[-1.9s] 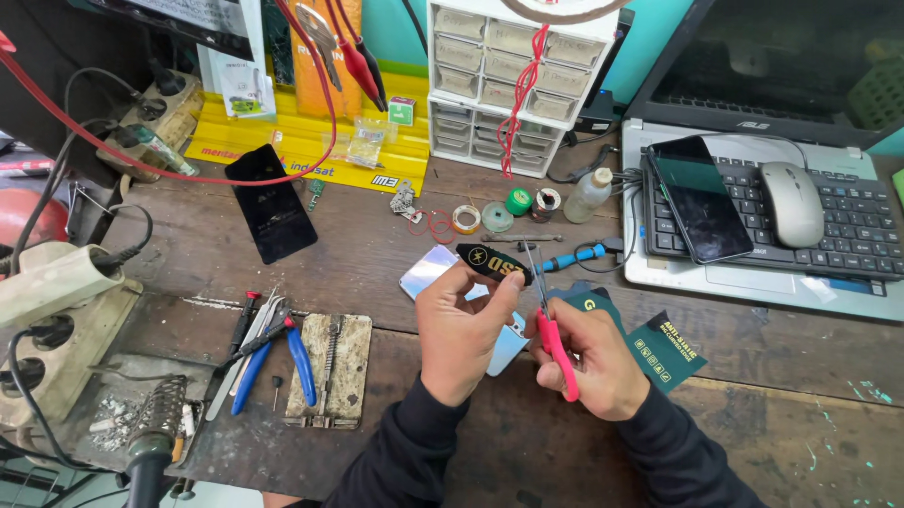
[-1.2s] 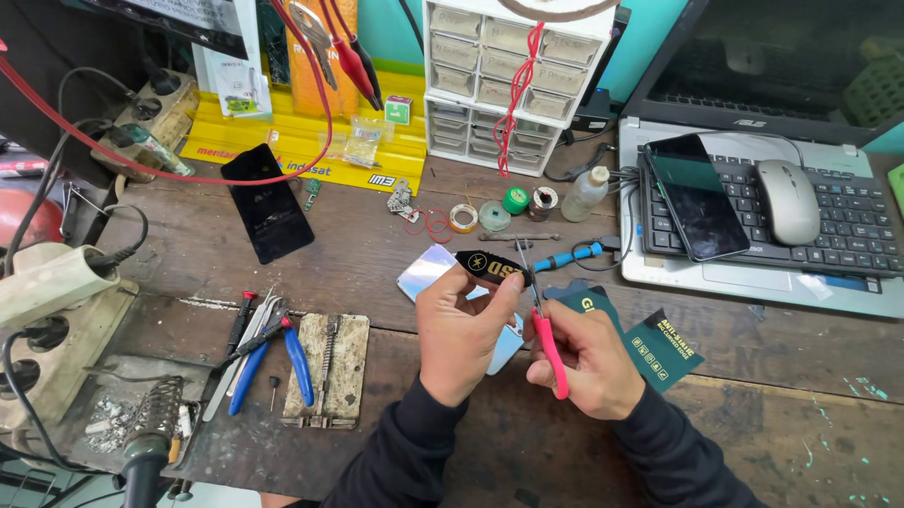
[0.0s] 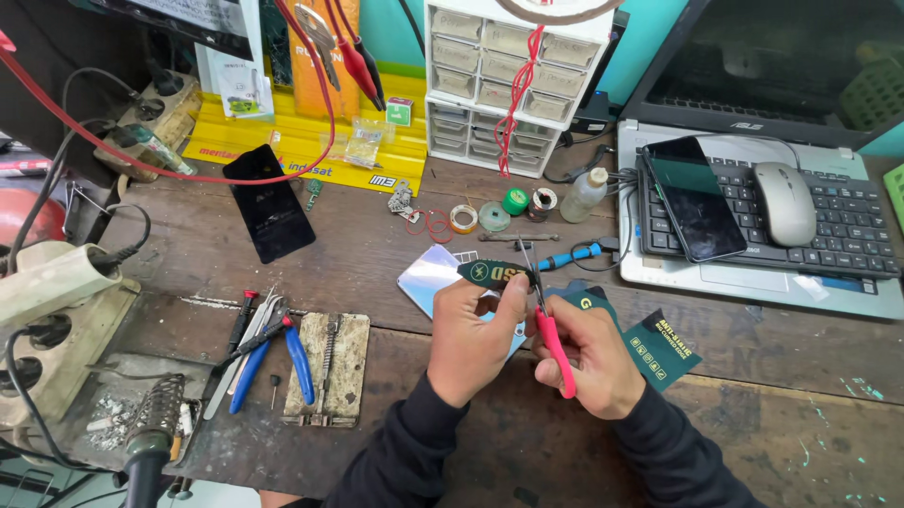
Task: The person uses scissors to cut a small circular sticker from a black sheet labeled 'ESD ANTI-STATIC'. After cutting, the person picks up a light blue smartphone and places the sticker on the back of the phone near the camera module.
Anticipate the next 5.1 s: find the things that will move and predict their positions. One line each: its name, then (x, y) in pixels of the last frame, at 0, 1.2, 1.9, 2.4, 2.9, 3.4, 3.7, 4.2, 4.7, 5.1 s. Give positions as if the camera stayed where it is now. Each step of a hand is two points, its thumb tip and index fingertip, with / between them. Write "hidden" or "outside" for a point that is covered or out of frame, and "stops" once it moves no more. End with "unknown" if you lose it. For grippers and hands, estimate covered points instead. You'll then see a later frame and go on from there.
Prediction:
pink-handled scissors: (542, 313) (543, 318) (542, 320) (541, 320) (537, 321) (606, 283) (613, 283) (544, 324) (543, 319) (615, 281)
black ESD sticker piece: (496, 274) (495, 275) (494, 274) (494, 277) (493, 280) (523, 291) (533, 279) (509, 271) (511, 273) (530, 306)
left hand: (520, 279)/(521, 312) (518, 285)/(521, 297) (520, 288)/(520, 316) (519, 295)/(513, 319) (518, 296)/(507, 329) (539, 311)/(523, 325) (533, 284)/(537, 308) (514, 278)/(501, 311) (516, 281)/(498, 312) (535, 314)/(524, 337)
right hand: (540, 370)/(537, 346) (552, 376)/(548, 357) (547, 374)/(540, 356) (546, 378)/(543, 357) (527, 379)/(543, 358) (550, 314)/(571, 286) (550, 308)/(574, 291) (547, 384)/(546, 360) (541, 379)/(543, 359) (559, 313)/(574, 283)

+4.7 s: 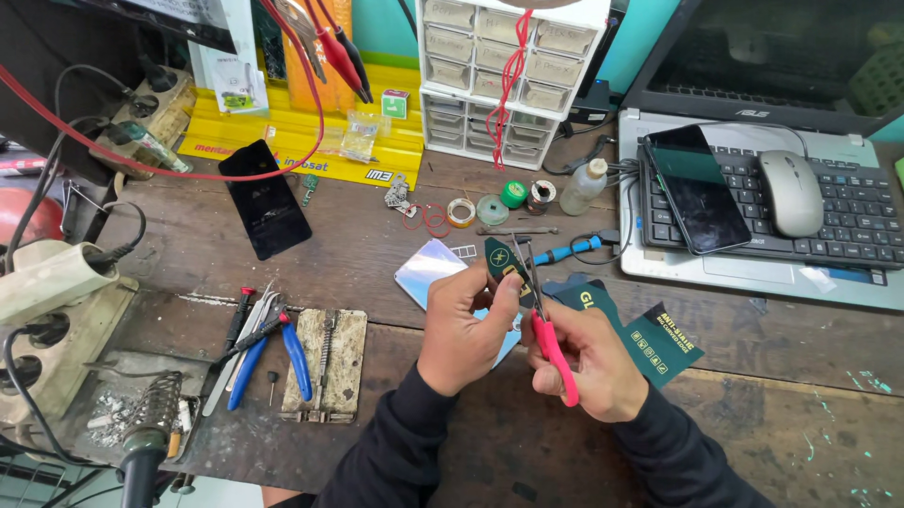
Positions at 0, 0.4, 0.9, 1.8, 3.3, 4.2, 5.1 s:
pink-handled scissors: (540, 316) (614, 276) (617, 273) (549, 303) (541, 327) stops
black ESD sticker piece: (507, 270) (527, 302) (524, 296) (496, 252) (515, 271) (523, 283) (522, 283)
left hand: (513, 278)/(494, 309) (531, 311)/(521, 334) (527, 300)/(534, 299) (509, 264)/(504, 292) (518, 277)/(504, 305) (525, 286)/(517, 311) (525, 287)/(517, 312)
right hand: (537, 377)/(541, 356) (557, 309)/(572, 279) (557, 303)/(576, 273) (510, 349)/(526, 324) (541, 387)/(533, 363) (544, 380)/(552, 365) (539, 374)/(543, 358)

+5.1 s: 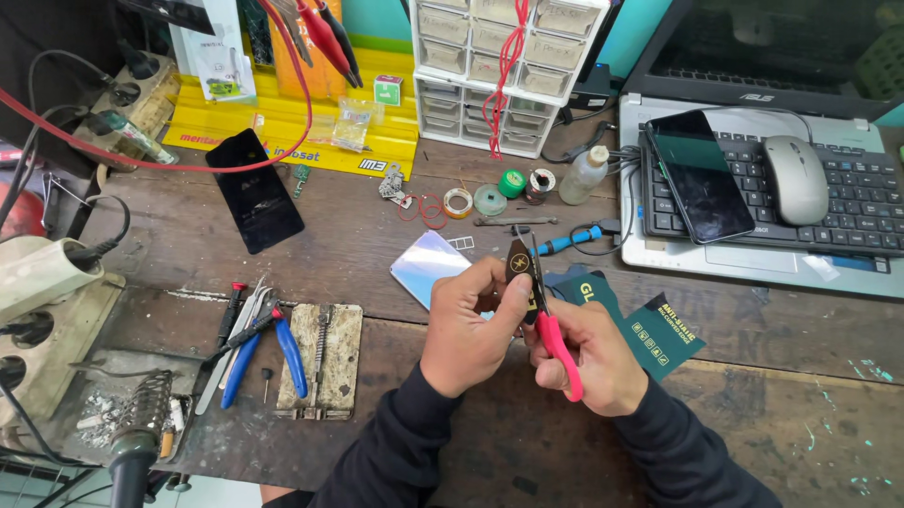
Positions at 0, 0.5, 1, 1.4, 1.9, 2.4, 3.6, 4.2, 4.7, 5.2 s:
pink-handled scissors: (544, 315) (547, 312) (536, 317) (532, 320) (528, 319) (523, 321) (526, 322) (535, 314) stops
black ESD sticker piece: (521, 275) (526, 280) (498, 260) (498, 260) (492, 262) (487, 261) (496, 267) (507, 272) (492, 251) (492, 256)
left hand: (524, 279)/(516, 305) (531, 283)/(515, 310) (499, 263)/(502, 289) (503, 264)/(495, 295) (495, 265)/(491, 292) (491, 267)/(489, 290) (500, 277)/(495, 293) (511, 283)/(506, 299) (512, 270)/(512, 283) (513, 271)/(509, 305)
right hand: (540, 369)/(543, 352) (542, 368)/(537, 349) (524, 388)/(531, 358) (528, 388)/(533, 360) (525, 385)/(526, 360) (518, 390)/(526, 364) (530, 386)/(532, 373) (527, 375)/(527, 356) (523, 375)/(536, 341) (527, 376)/(517, 335)

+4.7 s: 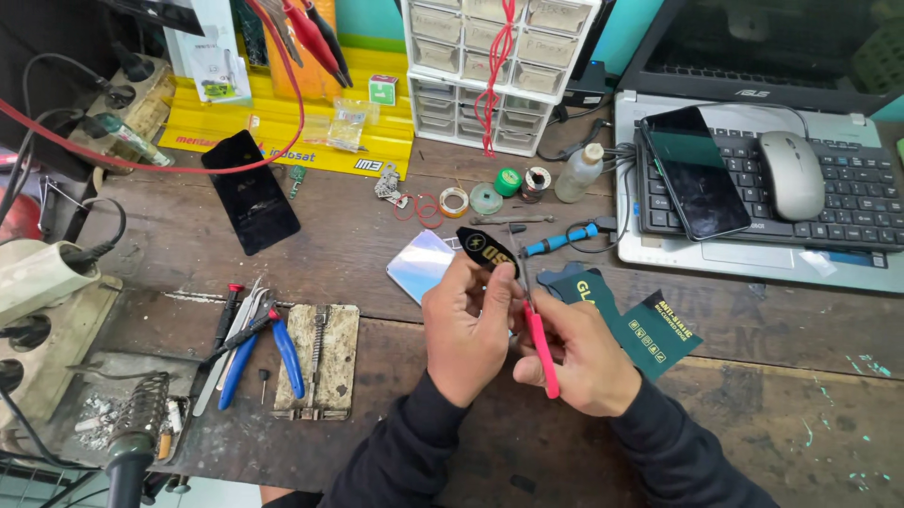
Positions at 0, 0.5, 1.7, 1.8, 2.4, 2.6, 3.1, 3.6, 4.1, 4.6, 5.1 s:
pink-handled scissors: (531, 308) (530, 312) (541, 310) (539, 310) (539, 311) (541, 313) (548, 315) (547, 322) (548, 325) (544, 323) (545, 313)
black ESD sticker piece: (486, 251) (485, 255) (490, 283) (487, 283) (487, 278) (486, 278) (490, 276) (490, 277) (493, 284) (493, 281) (493, 268)
left hand: (506, 269)/(506, 282) (506, 270)/(503, 304) (522, 278)/(515, 321) (519, 276)/(512, 320) (522, 279)/(525, 316) (518, 280)/(514, 316) (519, 282)/(521, 315) (519, 291)/(521, 322) (515, 300)/(523, 321) (513, 301)/(527, 310) (521, 289)/(521, 323)
right hand: (517, 374)/(531, 340) (521, 376)/(512, 334) (531, 376)/(536, 345) (529, 377)/(534, 348) (539, 372)/(539, 352) (541, 377)/(539, 351) (537, 378)/(547, 356) (546, 385)/(552, 363) (553, 392)/(557, 365) (544, 390)/(551, 366) (537, 379)/(549, 358)

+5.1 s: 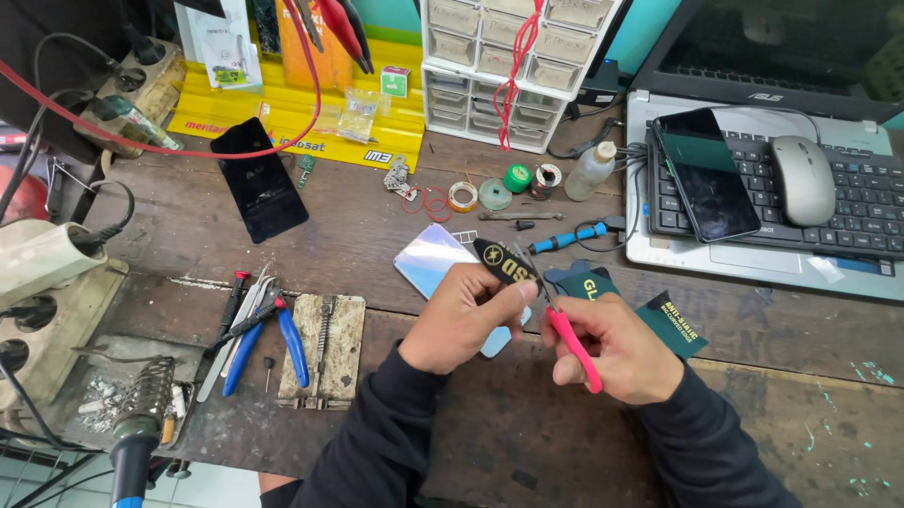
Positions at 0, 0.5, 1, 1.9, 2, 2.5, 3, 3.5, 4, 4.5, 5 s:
black ESD sticker piece: (504, 262) (513, 251) (518, 254) (521, 256) (519, 255) (523, 257) (522, 261) (526, 265) (529, 268) (532, 274) (534, 284)
left hand: (532, 284)/(530, 318) (518, 263)/(530, 293) (528, 269)/(531, 299) (528, 271)/(530, 301) (526, 271)/(527, 301) (534, 275)/(534, 304) (533, 277)/(529, 308) (542, 279)/(538, 311) (542, 283)/(536, 315) (543, 289)/(537, 319) (541, 301)/(529, 330)
right hand: (545, 374)/(557, 354) (527, 365)/(543, 345) (535, 363)/(545, 342) (537, 364)/(543, 348) (536, 362)/(544, 346) (538, 364)/(543, 350) (535, 362)/(546, 350) (534, 362)/(541, 350) (532, 364)/(539, 347) (536, 362)/(542, 343) (544, 364)/(557, 348)

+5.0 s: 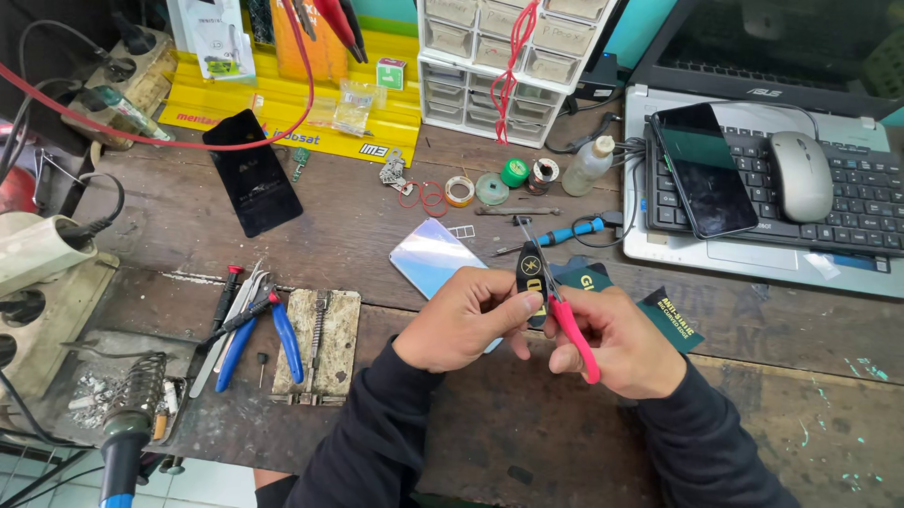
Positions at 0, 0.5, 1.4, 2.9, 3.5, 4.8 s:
black ESD sticker piece: (533, 281) (528, 289) (528, 283) (524, 285) (523, 287) (508, 247)
left hand: (539, 298)/(527, 326) (540, 312)/(522, 340) (531, 285)/(550, 293) (536, 289)/(531, 320) (534, 294)/(530, 320) (509, 252)/(522, 276)
right hand: (541, 361)/(555, 344) (542, 372)/(557, 354) (536, 364)/(550, 342) (537, 366)/(558, 349) (545, 364)/(563, 343) (538, 351)/(533, 320)

